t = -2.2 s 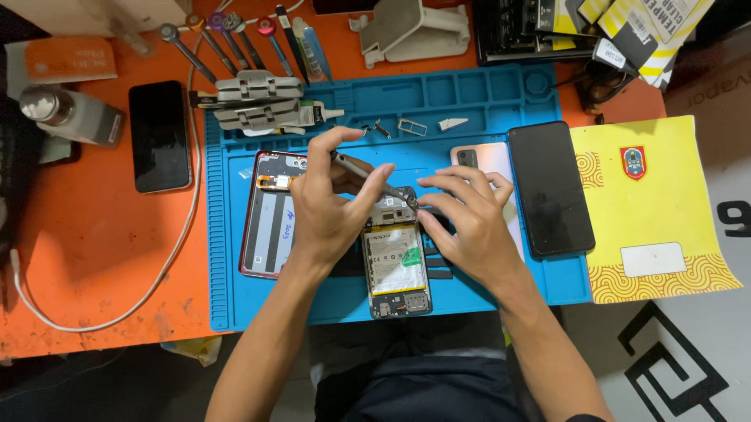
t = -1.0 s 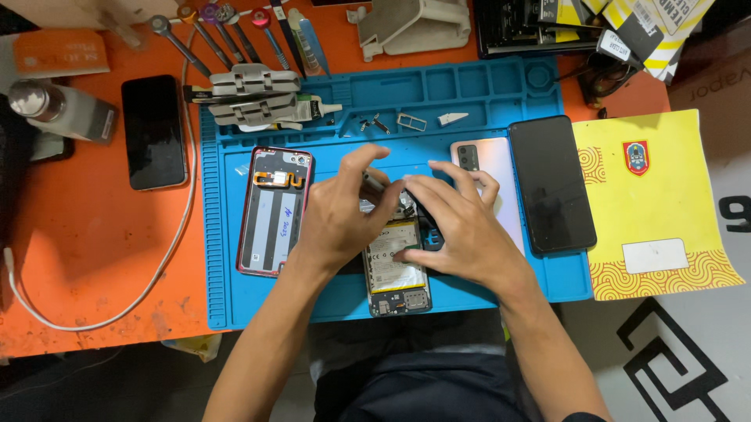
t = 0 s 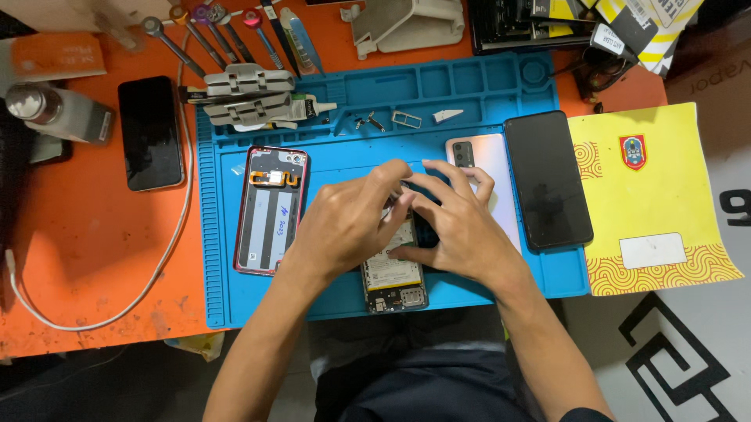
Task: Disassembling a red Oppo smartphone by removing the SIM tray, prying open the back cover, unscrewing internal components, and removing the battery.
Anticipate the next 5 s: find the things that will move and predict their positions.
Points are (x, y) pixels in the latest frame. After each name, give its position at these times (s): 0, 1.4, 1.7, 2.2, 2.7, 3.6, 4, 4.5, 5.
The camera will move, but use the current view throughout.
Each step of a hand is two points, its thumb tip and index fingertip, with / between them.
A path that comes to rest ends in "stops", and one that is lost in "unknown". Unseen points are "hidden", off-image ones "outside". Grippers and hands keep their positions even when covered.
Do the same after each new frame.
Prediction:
silver precision screwdriver: (393, 199) (393, 210) hidden hidden hidden (394, 198) (393, 196) (357, 184) (343, 196)
left hand: (406, 202)/(408, 179) (403, 212)/(417, 187) (400, 216)/(426, 191) (409, 221)/(425, 188) (407, 233)/(428, 204) (417, 208)/(397, 189) (413, 205)/(395, 188) (383, 191)/(345, 159) (367, 200)/(324, 169)
right hand: (388, 261)/(399, 204) (388, 259)/(410, 215) (396, 258)/(411, 215) (400, 254)/(413, 214) (391, 258)/(406, 208) (391, 256)/(402, 196) (390, 256)/(402, 193) (408, 234)/(406, 204) (408, 224)/(410, 227)

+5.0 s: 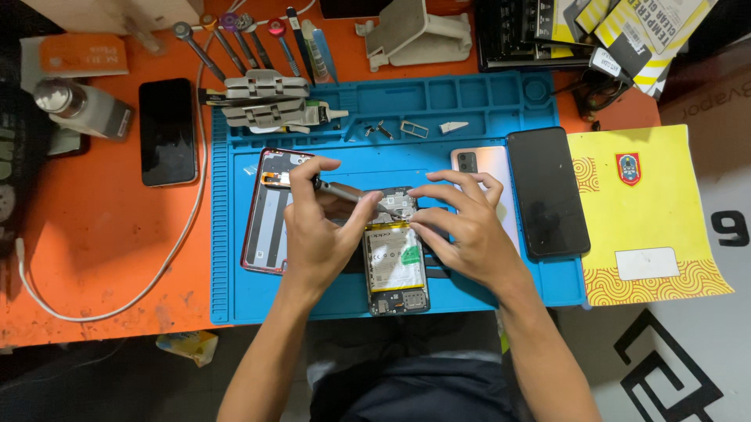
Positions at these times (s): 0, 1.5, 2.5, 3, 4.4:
silver precision screwdriver: (354, 197) (338, 202) (367, 207) hidden hidden
left hand: (377, 202)/(338, 171) (365, 198)/(340, 178) (380, 216)/(386, 184) (404, 217)/(416, 187) (387, 225)/(398, 183)
right hand: (413, 228)/(416, 231) (397, 255)/(398, 198) stops

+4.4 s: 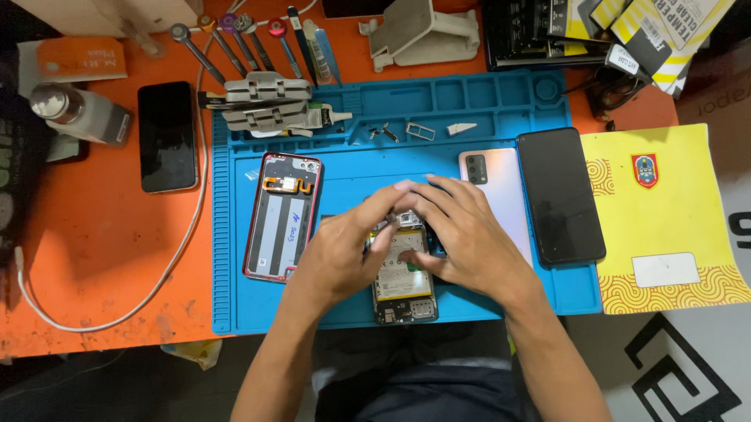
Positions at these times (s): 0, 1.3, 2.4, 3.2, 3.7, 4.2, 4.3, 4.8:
silver precision screwdriver: hidden (376, 207) (347, 189) (339, 192) (343, 189) (343, 190) (350, 193) (349, 194)
left hand: (393, 233)/(405, 191) (383, 223)/(380, 170) (377, 207)/(328, 152) (360, 204)/(317, 152) (365, 205)/(318, 148) (367, 208)/(320, 152) (371, 213)/(328, 156) (373, 215)/(323, 158)
right hand: (405, 261)/(405, 205) (402, 262)/(404, 204) (406, 249)/(398, 216) (408, 247)/(400, 212) stops

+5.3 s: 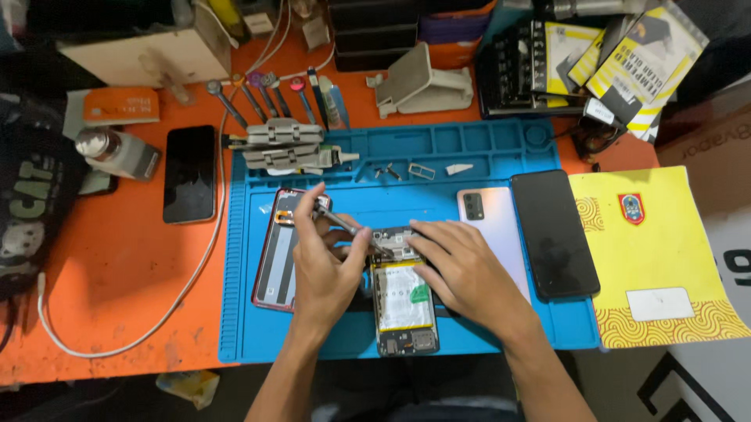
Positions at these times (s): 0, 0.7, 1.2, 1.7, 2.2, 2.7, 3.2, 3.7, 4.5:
silver precision screwdriver: (349, 227) (355, 232) (356, 230) (326, 229) (327, 225) (348, 226) (354, 228) (357, 231) hidden
left hand: (365, 241)/(320, 191) (369, 244)/(328, 197) (371, 241)/(331, 196) (339, 238)/(295, 192) (342, 234)/(295, 190) (364, 239)/(323, 193) (370, 242)/(332, 193) (372, 242)/(335, 196) (392, 262)/(432, 235)
right hand: (414, 272)/(407, 244) (415, 262)/(411, 242) (414, 261)/(409, 247) (417, 260)/(408, 246) (414, 259)/(408, 246) (417, 259)/(409, 246) (419, 260)/(409, 244) (419, 260)/(409, 244) (422, 259)/(421, 252)

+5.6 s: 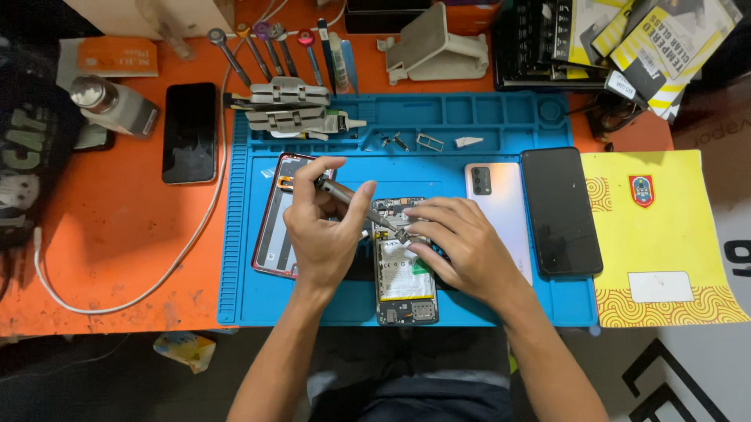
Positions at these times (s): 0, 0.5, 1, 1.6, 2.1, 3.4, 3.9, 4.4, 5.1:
silver precision screwdriver: (360, 207) (360, 206) (377, 211) (325, 202) (352, 200) (346, 209) stops
metal motherboard cover plate: (400, 218) (400, 218) (400, 218) (400, 220) (404, 218) (434, 182) stops
small metal bracket: (402, 237) (413, 229) (387, 206) (354, 177) (368, 167) stops
left hand: (368, 191)/(340, 166) (371, 195)/(342, 168) (389, 211)/(362, 178) (330, 209)/(325, 208) (358, 222)/(358, 209) (393, 282)/(370, 244) (404, 279)/(368, 222) (399, 274)/(373, 217) (399, 278)/(375, 221)
right hand: (410, 249)/(409, 237) (418, 240)/(419, 242) (418, 239)/(427, 243) (419, 239)/(412, 205) (422, 242)/(417, 218) (437, 246)/(438, 239) (427, 271)/(429, 254) (436, 259)/(433, 240) (436, 248)/(433, 245)

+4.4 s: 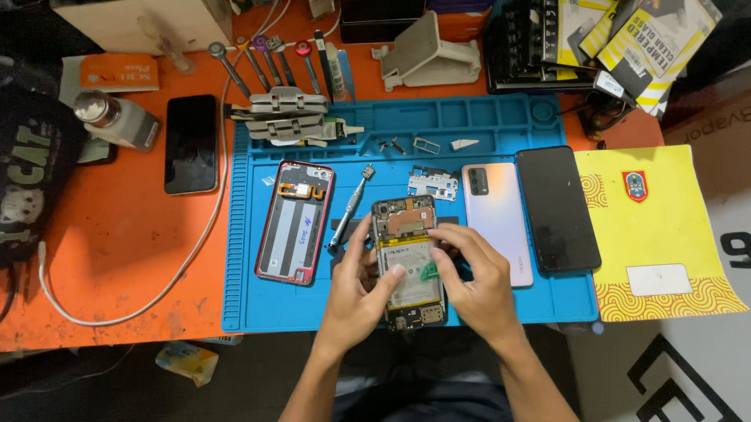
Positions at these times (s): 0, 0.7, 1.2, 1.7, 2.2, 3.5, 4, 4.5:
opened Oppo phone with exposed battery: (410, 263) (409, 266) (406, 265) (414, 270) (416, 273) (417, 239) (401, 245) (400, 247)
silver precision screwdriver: (349, 213) (349, 213) (349, 213) (349, 213) (349, 213) (349, 213) (349, 213) (329, 199)
small blue and white pry tool: (354, 244) (354, 244) (354, 244) (354, 244) (354, 244) (342, 240) (335, 251) hidden
left hand: (401, 274)/(373, 219) (401, 278)/(376, 223) (396, 279)/(368, 222) (403, 285)/(382, 229) (404, 286)/(383, 229) (343, 247)/(342, 242) (337, 262)/(337, 255) (318, 235)/(320, 230)
right hand: (437, 258)/(433, 239) (436, 248)/(433, 245) (445, 260)/(449, 224) (437, 251)/(429, 244) (438, 253)/(435, 250) (430, 283)/(411, 208) (407, 289)/(391, 216) (405, 299)/(392, 228)

